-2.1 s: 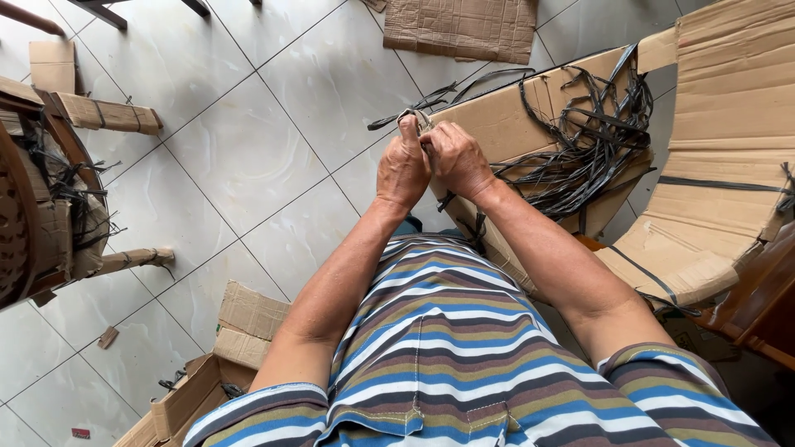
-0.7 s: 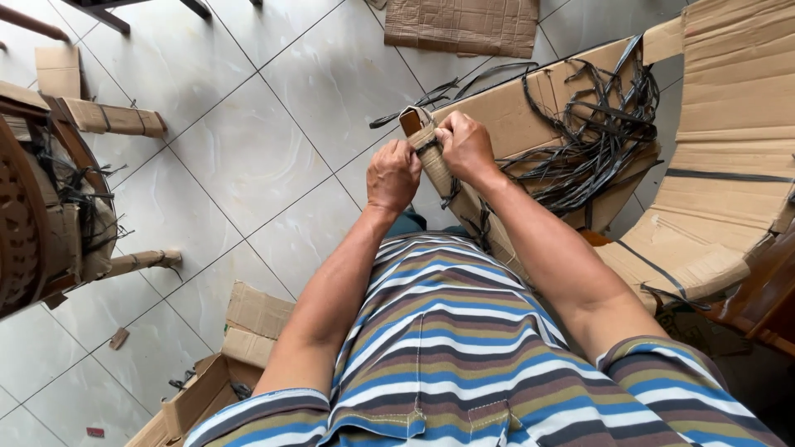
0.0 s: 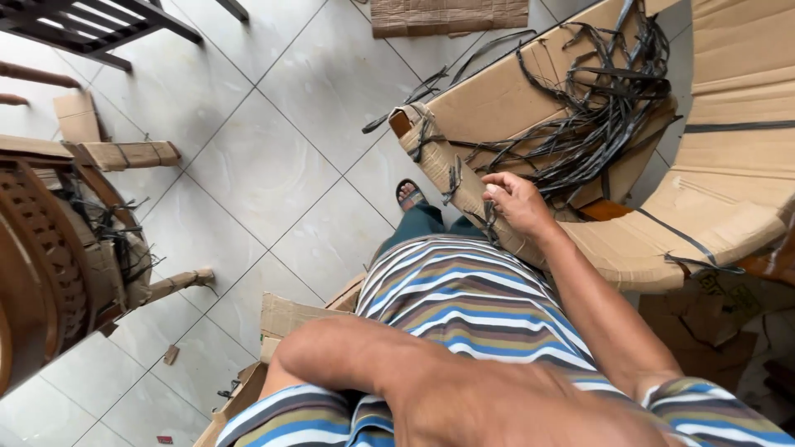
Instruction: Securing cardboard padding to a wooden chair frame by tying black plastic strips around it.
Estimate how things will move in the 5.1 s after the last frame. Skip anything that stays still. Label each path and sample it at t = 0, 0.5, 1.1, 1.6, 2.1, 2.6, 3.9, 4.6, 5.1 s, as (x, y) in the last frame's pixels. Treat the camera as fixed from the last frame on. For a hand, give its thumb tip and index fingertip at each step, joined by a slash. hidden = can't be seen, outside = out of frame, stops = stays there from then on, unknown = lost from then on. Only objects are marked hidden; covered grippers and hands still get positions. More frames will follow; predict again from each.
long black plastic strip: hidden hidden hidden hidden hidden hidden (723, 72) (749, 178) outside
left hand: (548, 366)/(592, 347) (584, 328)/(632, 298) outside (563, 250)/(548, 237) (568, 248)/(550, 236) (575, 217)/(559, 209) (561, 219)/(553, 218) (744, 235)/(731, 211) (604, 216)/(601, 222)
right hand: (491, 187)/(482, 177) (523, 194)/(517, 185) (555, 224)/(544, 217) (577, 267)/(573, 233) (588, 272)/(587, 256) (633, 234)/(616, 222) (714, 113)/(732, 79) (739, 201)/(741, 172) outside

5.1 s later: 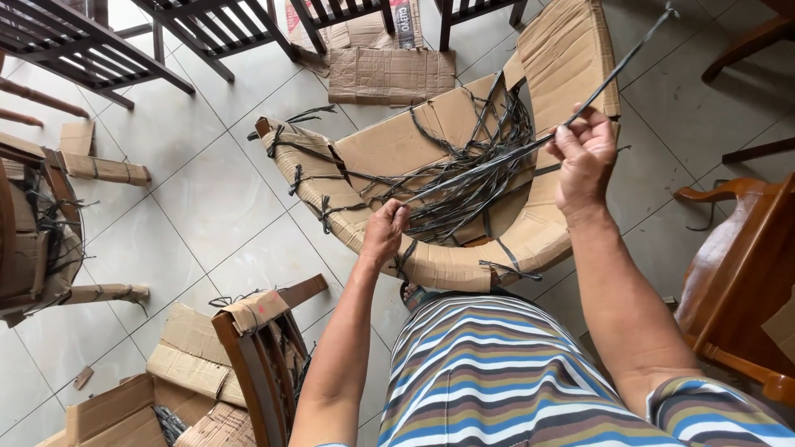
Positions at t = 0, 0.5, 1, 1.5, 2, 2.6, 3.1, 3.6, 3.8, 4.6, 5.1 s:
long black plastic strip: (522, 151) (541, 162) (566, 157) (446, 197) (383, 189) (417, 198) (412, 246) (423, 233) (463, 214) (496, 226) (482, 279)
left hand: (407, 207)/(410, 216) (392, 217)/(397, 226) (393, 230)/(396, 195) (442, 186)/(456, 194) (241, 194)/(260, 184) (317, 189)/(329, 193) (351, 219)/(370, 223) (304, 248)/(326, 241) (334, 257)/(348, 251) (441, 276)/(445, 271) (437, 295)/(439, 292)
right hand: (562, 125)/(578, 107) (620, 113)/(604, 116) (577, 137)/(568, 138) (457, 207)/(458, 220) (521, 175)/(522, 199) (528, 187)/(540, 169) (444, 253)/(436, 254) (508, 210)/(512, 225) (563, 175)/(570, 188) (577, 149)/(567, 122) (512, 266)/(505, 273)

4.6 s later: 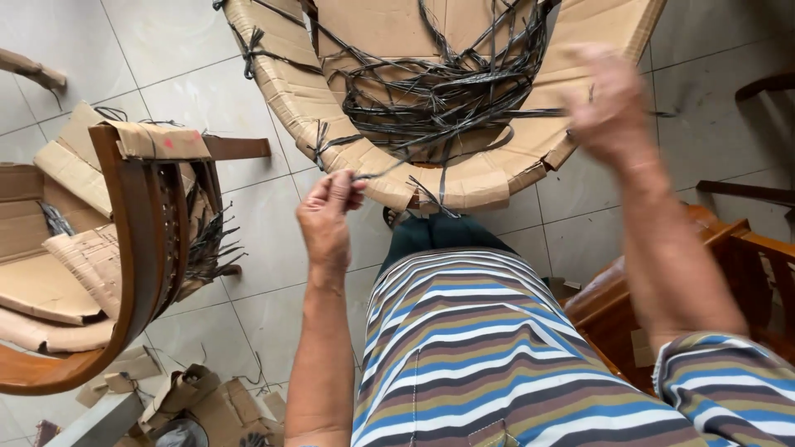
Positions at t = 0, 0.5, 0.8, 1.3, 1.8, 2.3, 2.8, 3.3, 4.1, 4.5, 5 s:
long black plastic strip: (429, 143) (394, 196) (443, 154) (476, 71) (414, 135) (389, 155) (393, 170) (371, 180) (363, 180) (376, 161) (369, 169)
left hand: (345, 174)/(354, 171) (341, 195)/(347, 193) (376, 195)/(382, 193) (372, 229)/(388, 220) (385, 254)/(398, 249) (389, 228)/(397, 225) (388, 162)/(404, 163) (339, 209)/(358, 202) (340, 190)/(354, 193) (378, 151)/(390, 173) (355, 141)/(375, 146)
right hand: (557, 91)/(563, 51) (427, 194)/(418, 198) (486, 128)/(486, 134) (491, 66)/(484, 72) (423, 135)/(417, 140) (393, 154)/(388, 161) (420, 154)/(425, 158) (399, 151)/(409, 153) (389, 167)/(387, 158) (379, 185)/(380, 184) (361, 191)/(371, 198)

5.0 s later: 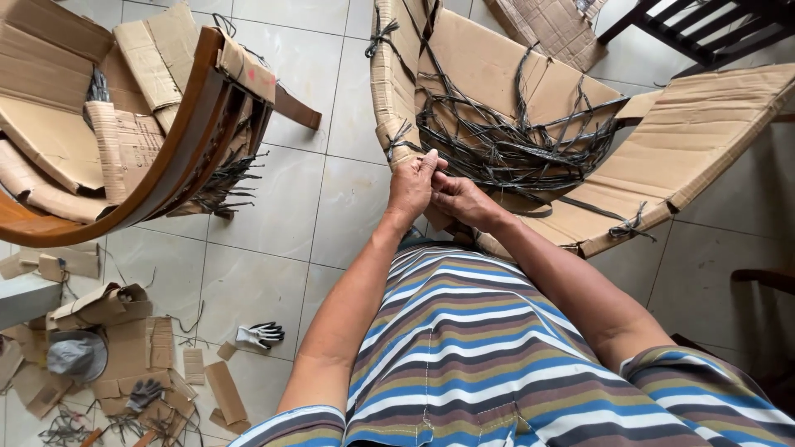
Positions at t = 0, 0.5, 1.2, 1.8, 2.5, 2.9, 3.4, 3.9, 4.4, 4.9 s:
long black plastic strip: (434, 178) (423, 191) (429, 184) (433, 181) (429, 184) (433, 187) (420, 191) (420, 195) (425, 192) (423, 186)
left hand: (432, 149)/(444, 162) (422, 206)/(421, 194) (426, 193)/(422, 193) (428, 187)/(428, 186) (432, 184)/(435, 188) (423, 185)/(426, 196) (416, 186)/(423, 194) (407, 181)/(401, 181) (438, 198)/(420, 191) (427, 187)/(422, 195)
right hand: (420, 192)/(428, 202) (421, 189)/(422, 197) (441, 182)/(439, 177) (451, 183)/(455, 184) (435, 177)/(434, 169) (439, 180)/(436, 177) (427, 198)/(425, 188) (428, 194)/(431, 193) (425, 188)/(424, 187) (424, 184)/(425, 183)

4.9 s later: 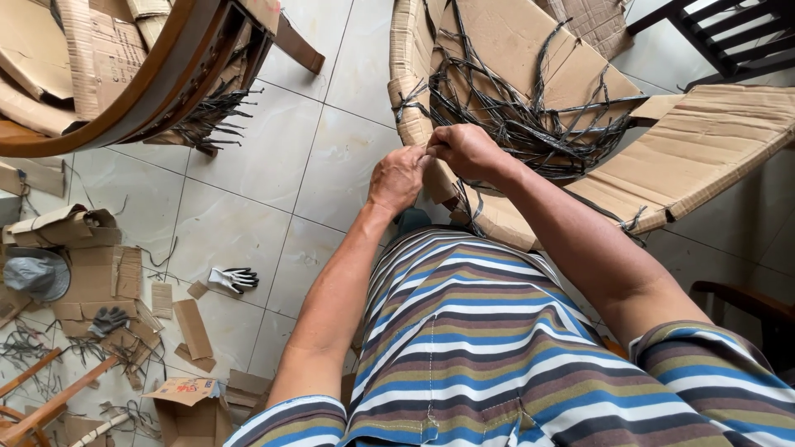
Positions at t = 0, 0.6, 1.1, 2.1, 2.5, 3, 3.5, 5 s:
long black plastic strip: (426, 154) (434, 156) (423, 153) (417, 159) (403, 154) (438, 138) (458, 157) (424, 138)
left hand: (430, 156)/(423, 164) (413, 162)/(406, 174) (430, 153)/(426, 161) (396, 144)/(394, 146) (392, 145)/(391, 148) (440, 129)/(436, 130) (466, 142)/(464, 139) (419, 153)/(420, 150)
right hand: (427, 153)/(428, 151) (453, 140)/(456, 146) (422, 143)/(425, 150) (436, 155)/(434, 151) (446, 135)/(441, 137) (451, 138)/(446, 141) (436, 166)/(438, 179) (454, 134)/(453, 139)

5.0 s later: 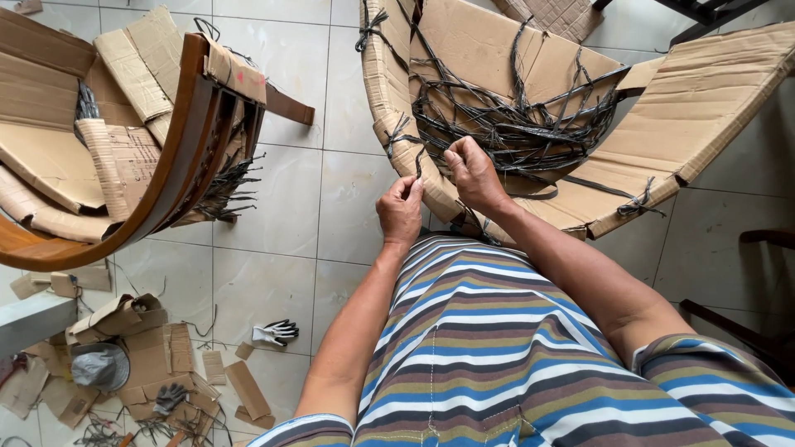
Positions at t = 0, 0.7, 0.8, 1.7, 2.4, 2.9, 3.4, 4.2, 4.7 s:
long black plastic strip: (420, 165) (425, 182) (424, 181) (420, 178) (413, 189) (420, 191) (426, 177) (424, 185) (435, 177)
left hand: (418, 180)/(418, 177) (435, 185)/(436, 188) (434, 185)/(434, 187) (410, 168)/(416, 182) (403, 165)/(408, 179) (394, 172)/(395, 171) (424, 189)/(421, 192) (412, 202)/(410, 210) (430, 180)/(428, 176)
right hand: (446, 155)/(446, 160) (420, 166)/(422, 167) (418, 167)/(420, 165) (428, 179)/(427, 168) (417, 188)/(428, 193) (425, 187)/(426, 191) (422, 184)/(421, 187) (432, 171)/(439, 170) (447, 169)/(452, 172)

